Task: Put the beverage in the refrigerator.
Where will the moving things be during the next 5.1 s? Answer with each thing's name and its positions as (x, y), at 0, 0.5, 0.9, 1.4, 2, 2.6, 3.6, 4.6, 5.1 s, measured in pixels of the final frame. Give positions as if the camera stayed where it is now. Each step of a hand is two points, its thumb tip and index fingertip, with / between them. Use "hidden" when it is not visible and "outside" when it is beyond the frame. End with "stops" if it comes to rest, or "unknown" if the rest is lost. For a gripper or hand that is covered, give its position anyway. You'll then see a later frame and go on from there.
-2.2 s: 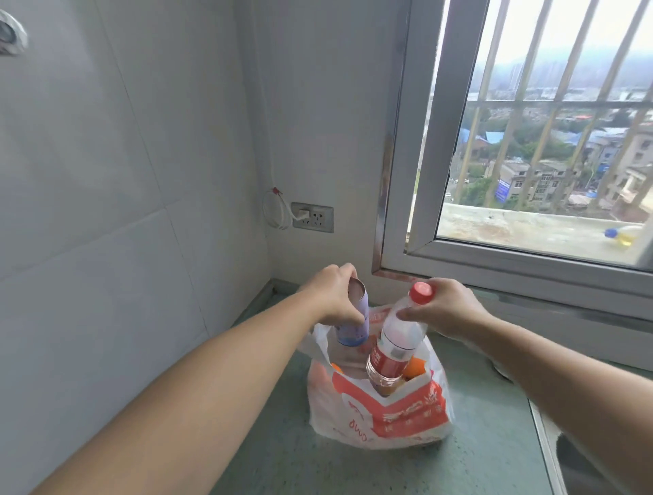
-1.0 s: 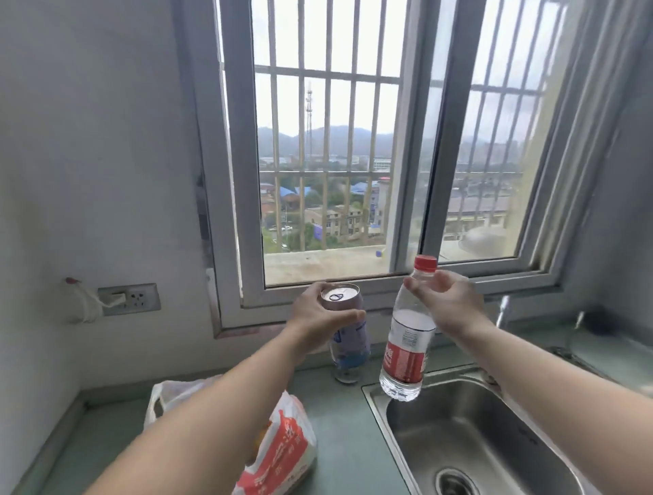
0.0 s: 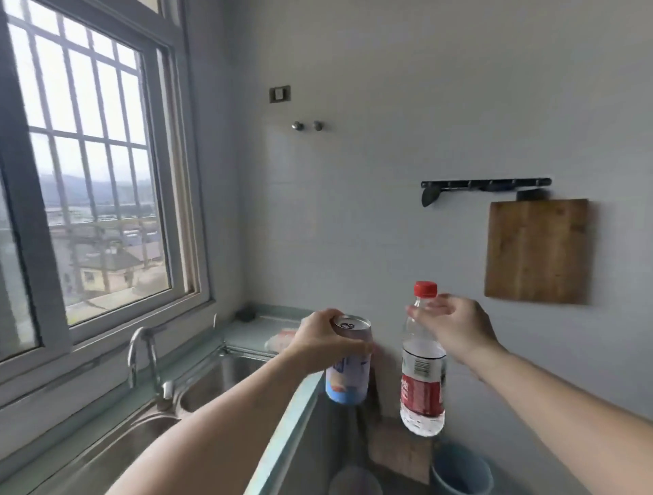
purple and blue drink can: (348, 361) (518, 349) (643, 362) outside outside outside outside outside outside
water bottle with red cap and label: (423, 361) (631, 381) outside outside outside outside outside outside outside
left hand: (370, 348)/(353, 333) (547, 344)/(526, 323) outside outside outside outside outside outside outside
right hand: (406, 306)/(419, 302) (611, 317)/(635, 322) outside outside outside outside outside outside outside

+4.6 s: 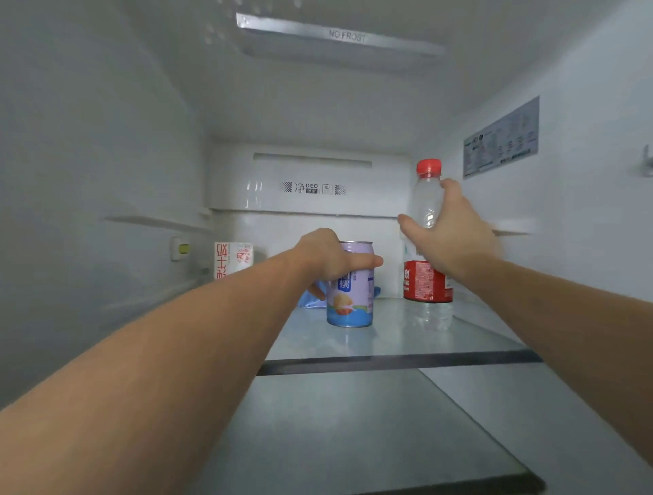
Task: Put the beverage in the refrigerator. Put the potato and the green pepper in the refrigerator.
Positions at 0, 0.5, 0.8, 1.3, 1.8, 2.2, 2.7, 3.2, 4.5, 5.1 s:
purple and blue drink can: (350, 285) (344, 281) (342, 280) (337, 283) (337, 283) (337, 283) (337, 283) hidden hidden hidden
water bottle with red cap and label: (428, 248) (398, 246) (393, 243) (394, 243) (389, 247) (389, 247) (389, 247) hidden hidden hidden
left hand: (385, 260)/(349, 265) (370, 261)/(342, 266) (367, 261)/(339, 264) (335, 273)/(321, 228) (336, 300)/(339, 263) outside/(460, 393) unknown
right hand: (405, 214)/(440, 184) (377, 228)/(411, 202) (376, 227)/(407, 202) (376, 233)/(403, 200) (384, 301)/(402, 268) outside unknown

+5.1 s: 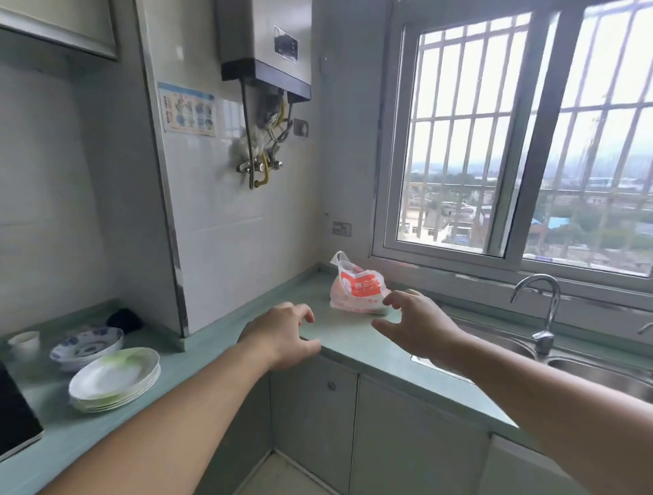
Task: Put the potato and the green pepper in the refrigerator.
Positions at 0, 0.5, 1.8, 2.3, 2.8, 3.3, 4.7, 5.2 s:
yellow-brown potato: hidden hidden (364, 294) (364, 294) (364, 294) (368, 297) (391, 240) (423, 236)
green bell pepper: hidden hidden hidden hidden (375, 292) (373, 297) (412, 245) (447, 243)
left hand: (321, 339)/(315, 317) (312, 291)/(311, 279) (355, 263)/(355, 264) (341, 284)/(346, 283) (355, 286)/(354, 287) (361, 297)/(373, 291) (392, 246)/(392, 236) (422, 244)/(429, 231)
right hand: (373, 318)/(382, 298) (349, 284)/(355, 275) (359, 262)/(364, 261) (357, 285)/(356, 284) (370, 292)/(377, 286) (366, 297)/(378, 297) (402, 247)/(419, 241) (434, 245)/(456, 237)

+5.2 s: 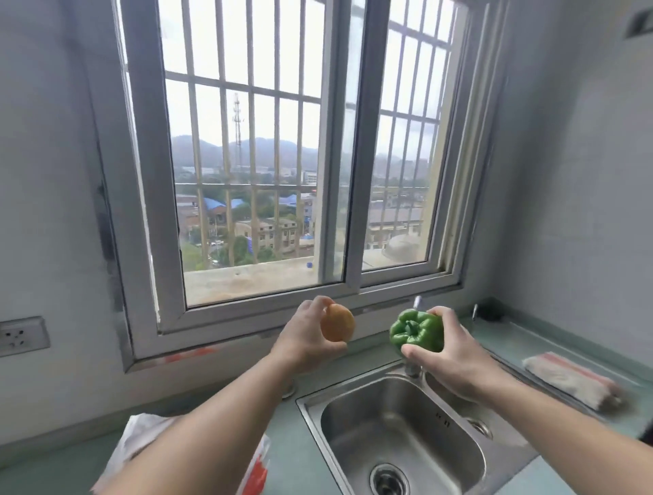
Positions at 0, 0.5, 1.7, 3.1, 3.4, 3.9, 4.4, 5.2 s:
yellow-brown potato: (336, 322) (649, 382) hidden hidden hidden hidden hidden hidden
green bell pepper: (417, 333) outside hidden hidden hidden hidden hidden hidden
left hand: (347, 344)/(337, 304) outside unknown
right hand: (403, 348)/(423, 313) outside unknown

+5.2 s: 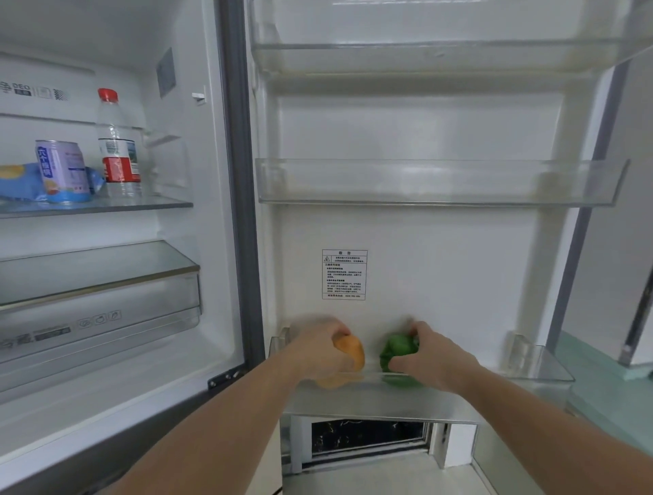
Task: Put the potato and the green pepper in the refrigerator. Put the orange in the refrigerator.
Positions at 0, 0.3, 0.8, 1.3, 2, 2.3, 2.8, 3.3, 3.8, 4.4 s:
left hand: (354, 360)/(352, 330) (352, 363)/(351, 331) (359, 346)/(355, 318) (378, 326)/(381, 296) outside unknown
right hand: (389, 363)/(406, 338) (390, 362)/(404, 337) (383, 349)/(407, 319) (421, 332)/(446, 293) outside unknown

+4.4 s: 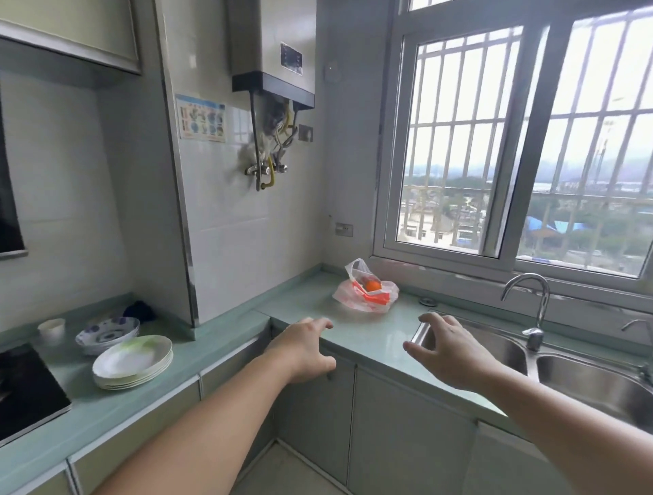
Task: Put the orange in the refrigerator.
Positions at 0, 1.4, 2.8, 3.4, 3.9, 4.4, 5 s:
orange: hidden (367, 260) (375, 287) (374, 287) (366, 274) (362, 245) (379, 244)
orange: hidden (379, 259) (386, 285) (387, 285) (383, 270) (385, 248) (401, 239)
left hand: (333, 356)/(334, 321) (358, 267)/(359, 262) (376, 289)/(379, 283) (378, 291)/(377, 282) (367, 278)/(369, 271) (368, 251)/(364, 239) (381, 249)/(382, 235)
right hand: (402, 339)/(417, 313) (381, 262)/(388, 259) (382, 287)/(389, 281) (384, 288)/(387, 280) (378, 273)/(384, 265) (380, 251)/(385, 243) (393, 242)/(404, 236)

